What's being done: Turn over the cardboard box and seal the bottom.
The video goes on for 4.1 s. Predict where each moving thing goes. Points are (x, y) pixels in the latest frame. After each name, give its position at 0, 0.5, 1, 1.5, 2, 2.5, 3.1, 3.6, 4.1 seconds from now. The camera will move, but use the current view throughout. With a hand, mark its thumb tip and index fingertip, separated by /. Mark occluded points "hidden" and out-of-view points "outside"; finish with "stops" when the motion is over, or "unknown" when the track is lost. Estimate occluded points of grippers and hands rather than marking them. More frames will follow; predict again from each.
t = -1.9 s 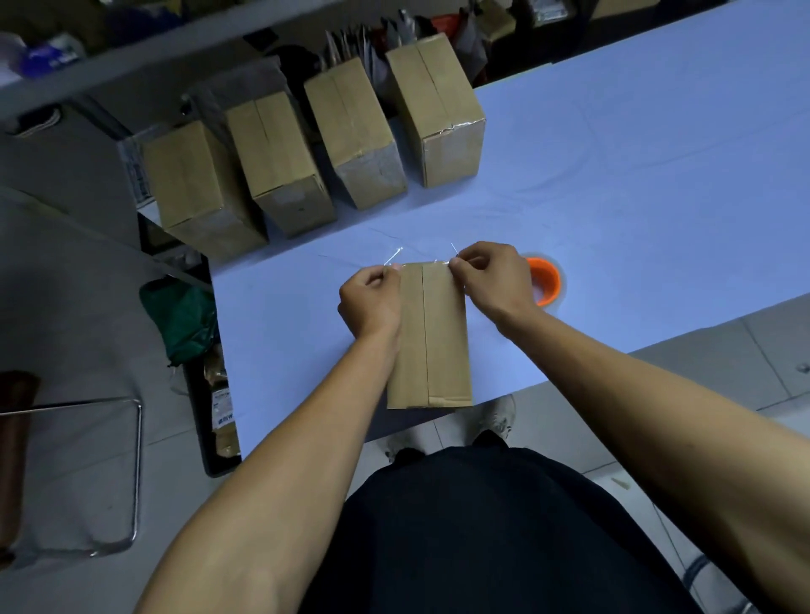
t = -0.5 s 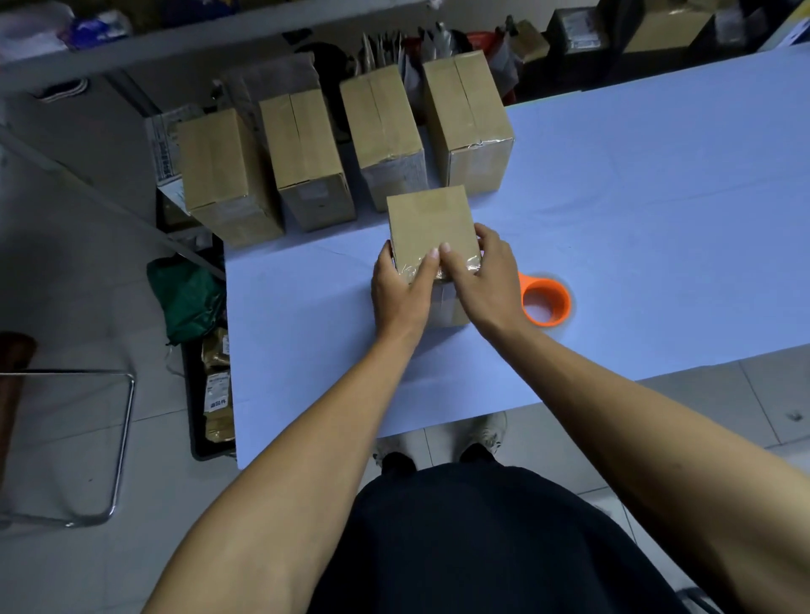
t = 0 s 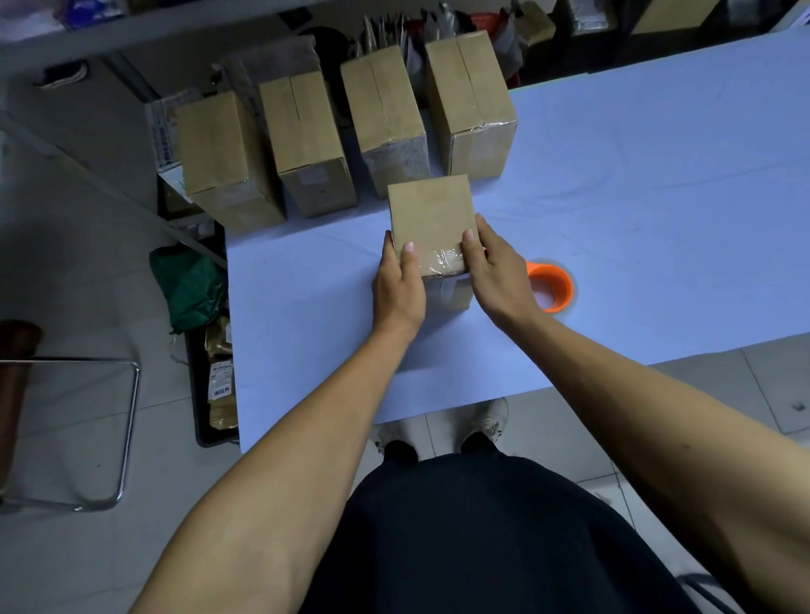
taped brown cardboard box: (434, 242) (436, 244) (433, 266) (412, 308) (418, 298) (409, 275) (407, 288) (396, 292) (416, 289)
left hand: (406, 246)/(396, 228) (408, 248)/(401, 230) (368, 204)/(400, 228) (392, 269)/(381, 270) (399, 264)/(364, 235) (377, 265)/(341, 278) (404, 269)/(371, 248) (404, 259)/(357, 237) (416, 261)/(363, 236)
right hand: (459, 233)/(453, 236) (468, 242)/(461, 218) (437, 231)/(441, 192) (413, 278)/(425, 247) (419, 264)/(427, 242) (454, 247)/(467, 245) (441, 247)/(470, 241) (414, 268)/(411, 243) (510, 299)/(529, 281)

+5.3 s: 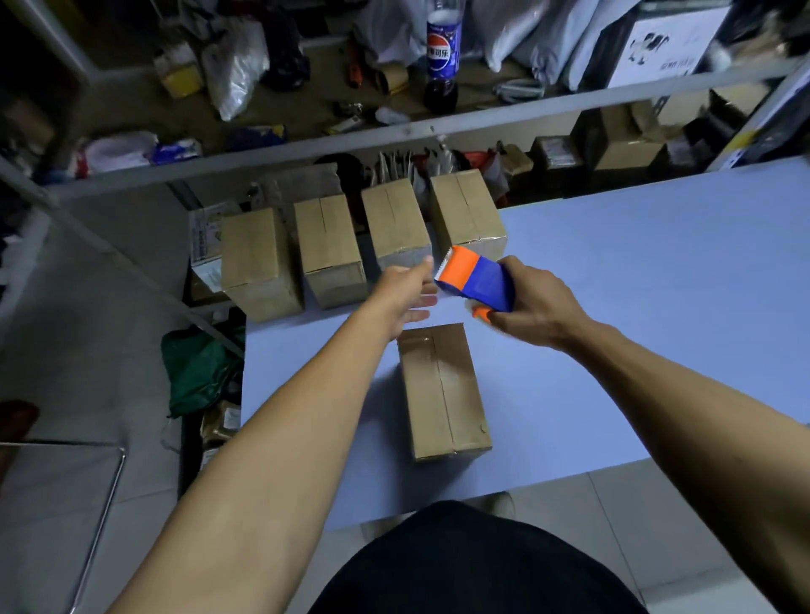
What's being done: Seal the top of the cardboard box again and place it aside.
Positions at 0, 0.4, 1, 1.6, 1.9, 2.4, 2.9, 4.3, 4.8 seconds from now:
orange and blue tape dispenser: (483, 286) (469, 281) (448, 282) (457, 301) (484, 305) (485, 311) (487, 310) (494, 315) (528, 323)
left hand: (431, 258)/(437, 280) (426, 268)/(426, 270) (401, 273)/(403, 277) (377, 297)/(381, 296) (375, 319)/(377, 317) (383, 326)/(385, 331) (388, 326)/(391, 330) (462, 349)/(439, 320) (457, 362)/(429, 319)
right hand: (476, 309)/(496, 283) (467, 303)/(476, 273) (446, 297)/(448, 255) (455, 309)/(446, 274) (486, 318)/(479, 286) (487, 330)/(477, 292) (491, 328)/(482, 294) (496, 334)/(488, 295) (525, 338)/(524, 309)

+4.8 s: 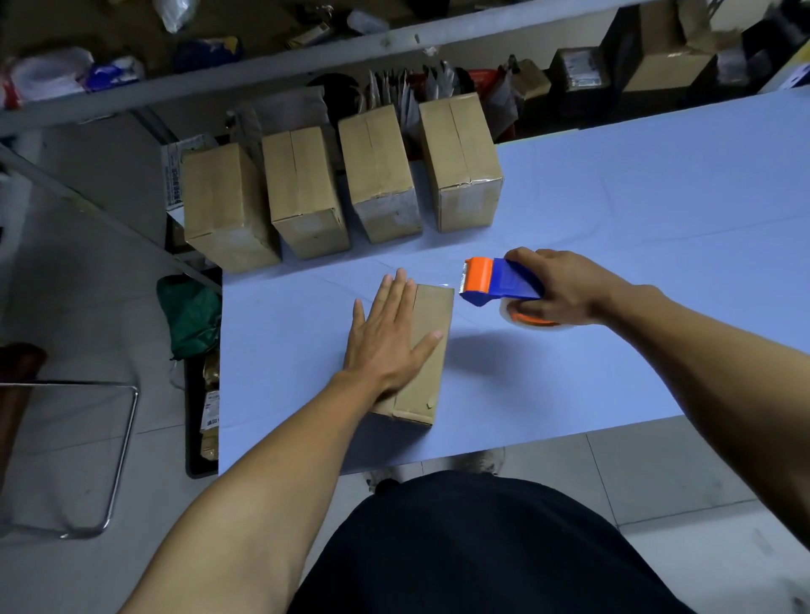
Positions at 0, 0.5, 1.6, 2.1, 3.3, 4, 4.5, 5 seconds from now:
taped brown cardboard box: (413, 354) (415, 353) (412, 354) (416, 354) (417, 355) (412, 348) (377, 283) (372, 268)
orange and blue tape dispenser: (511, 287) (516, 293) (497, 294) (496, 286) (496, 302) (498, 323) stops
left hand: (432, 326)/(405, 278) (435, 326)/(407, 277) (452, 321)/(455, 282) (452, 316)/(448, 276) (422, 316)/(414, 281) (382, 281)/(378, 285) (338, 252)/(331, 252) (335, 263)/(338, 274)
right hand: (508, 302)/(510, 269) (511, 313)/(518, 274) (503, 301)/(507, 277) (473, 283)/(494, 277) (491, 327)/(486, 286) (442, 279)/(442, 284) (411, 240)/(416, 242) (407, 241)/(412, 252)

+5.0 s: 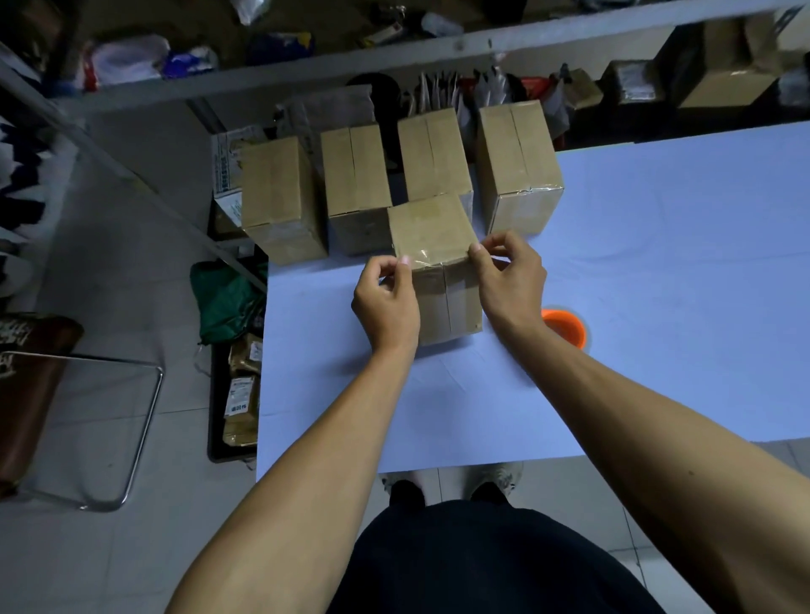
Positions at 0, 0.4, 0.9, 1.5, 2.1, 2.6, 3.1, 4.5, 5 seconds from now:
taped brown cardboard box: (437, 268) (438, 273) (439, 272) (439, 278) (428, 335) (429, 339) (480, 274) (591, 166) (597, 157)
left hand: (401, 261)/(403, 272) (405, 295)/(401, 297) (414, 285)/(412, 274) (384, 256)/(408, 283) (408, 309)/(403, 299) (416, 341)/(395, 314) (465, 268)/(449, 233) (610, 129)/(585, 133) (616, 115)/(584, 95)
right hand: (476, 244)/(479, 256) (485, 284)/(485, 283) (455, 277)/(459, 269) (449, 294)/(468, 235) (430, 304)/(434, 288) (427, 324)/(450, 303) (482, 256)/(498, 229) (626, 136)/(623, 125) (655, 121)/(672, 98)

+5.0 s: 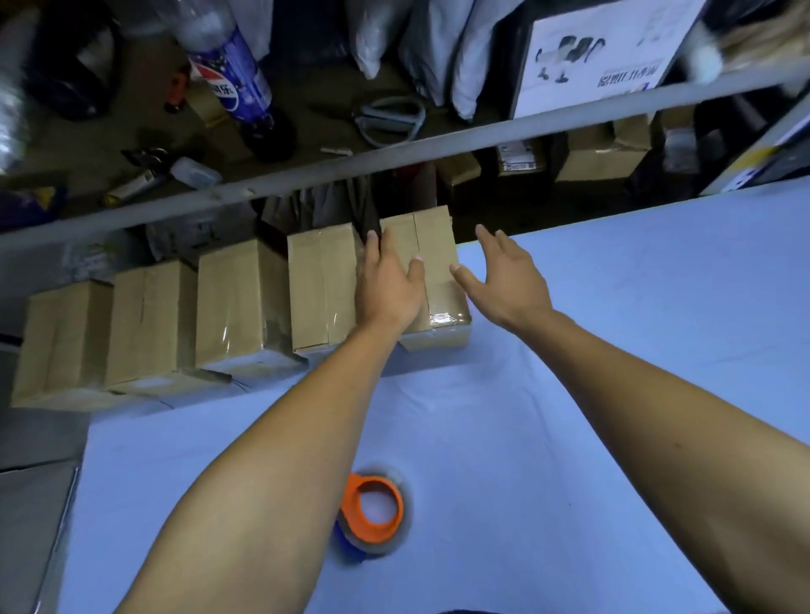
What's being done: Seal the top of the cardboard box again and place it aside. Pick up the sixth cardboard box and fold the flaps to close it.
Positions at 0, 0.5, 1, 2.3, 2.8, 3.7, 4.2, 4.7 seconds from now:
left hand: (414, 255)/(383, 227) (538, 378)/(525, 305) outside outside outside outside outside outside
right hand: (454, 264)/(482, 226) (584, 421)/(640, 353) outside outside outside outside outside outside

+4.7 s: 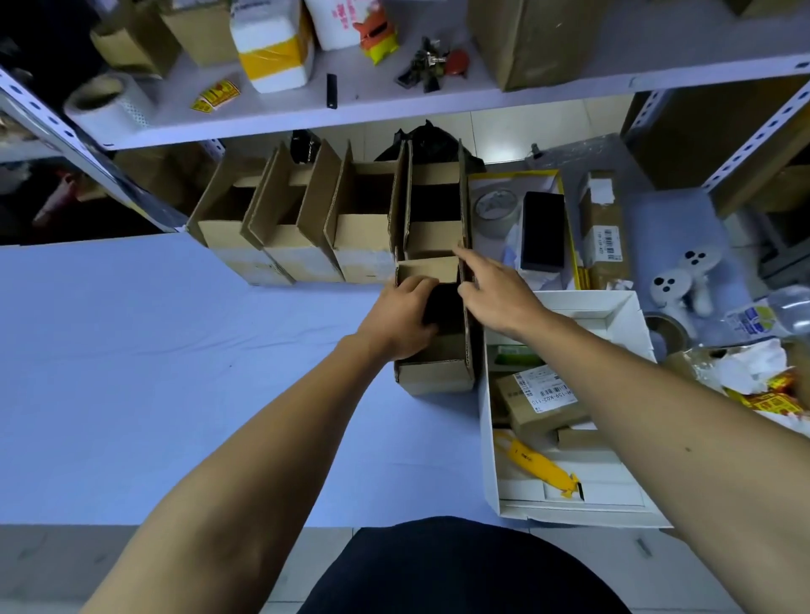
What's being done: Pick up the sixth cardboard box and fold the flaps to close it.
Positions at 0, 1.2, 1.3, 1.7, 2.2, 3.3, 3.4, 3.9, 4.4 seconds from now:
brown cardboard box with loose flaps: (434, 327) (412, 331) (412, 331) (410, 331) (414, 327) (411, 342) (397, 349) (251, 391) outside
left hand: (429, 323)/(432, 278) (413, 377)/(410, 296) (411, 361)/(409, 297) (415, 348)/(410, 292) (413, 309)/(390, 281) (431, 357)/(404, 293) (420, 370)/(396, 302) (262, 406)/(196, 352) outside
right hand: (461, 282)/(457, 243) (408, 325)/(418, 265) (411, 325)/(420, 266) (411, 340)/(428, 283) (422, 325)/(426, 290) (454, 307)/(443, 299) (451, 301)/(441, 291) (265, 353)/(251, 303) outside

